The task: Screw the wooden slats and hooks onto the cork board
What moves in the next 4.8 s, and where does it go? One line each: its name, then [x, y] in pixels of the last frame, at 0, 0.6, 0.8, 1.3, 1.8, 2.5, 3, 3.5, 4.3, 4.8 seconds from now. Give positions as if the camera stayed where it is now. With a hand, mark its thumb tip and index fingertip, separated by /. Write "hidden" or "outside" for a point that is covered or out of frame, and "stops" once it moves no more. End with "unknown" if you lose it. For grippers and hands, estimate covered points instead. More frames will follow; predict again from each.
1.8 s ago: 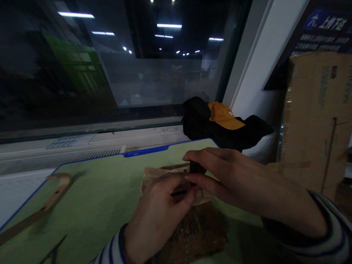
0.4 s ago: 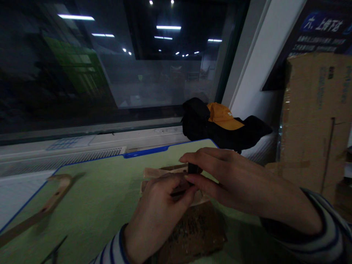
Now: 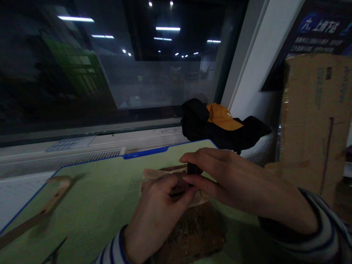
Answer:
left hand: [190, 188]/[193, 189] [190, 188]/[193, 194] [192, 188]/[194, 186] [190, 187]/[193, 193] [190, 187]/[191, 188] [190, 189]/[193, 188] [190, 187]/[194, 190] [191, 185]/[196, 187] [193, 188]/[198, 184] [197, 187]/[196, 185]

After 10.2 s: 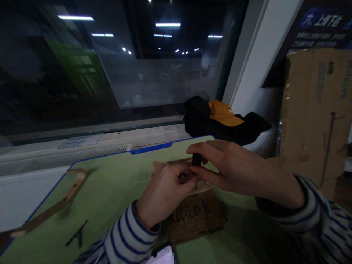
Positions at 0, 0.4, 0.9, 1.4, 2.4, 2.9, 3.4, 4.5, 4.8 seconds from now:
right hand: [194, 171]/[188, 155] [195, 170]/[189, 156] [195, 169]/[189, 155] [195, 169]/[184, 153] [196, 171]/[182, 151] [195, 169]/[186, 155] [195, 171]/[183, 152] [195, 170]/[187, 156] [194, 170]/[187, 156]

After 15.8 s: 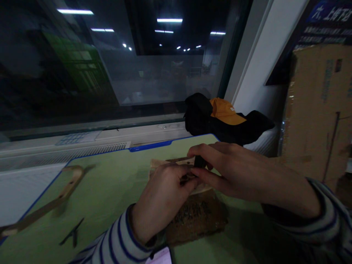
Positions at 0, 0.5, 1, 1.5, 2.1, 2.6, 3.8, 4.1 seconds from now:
right hand: [195, 171]/[188, 159] [196, 171]/[185, 156] [194, 170]/[188, 157] [196, 172]/[183, 153] [195, 173]/[184, 156] [194, 171]/[186, 160] [197, 173]/[184, 155] [200, 173]/[188, 158]

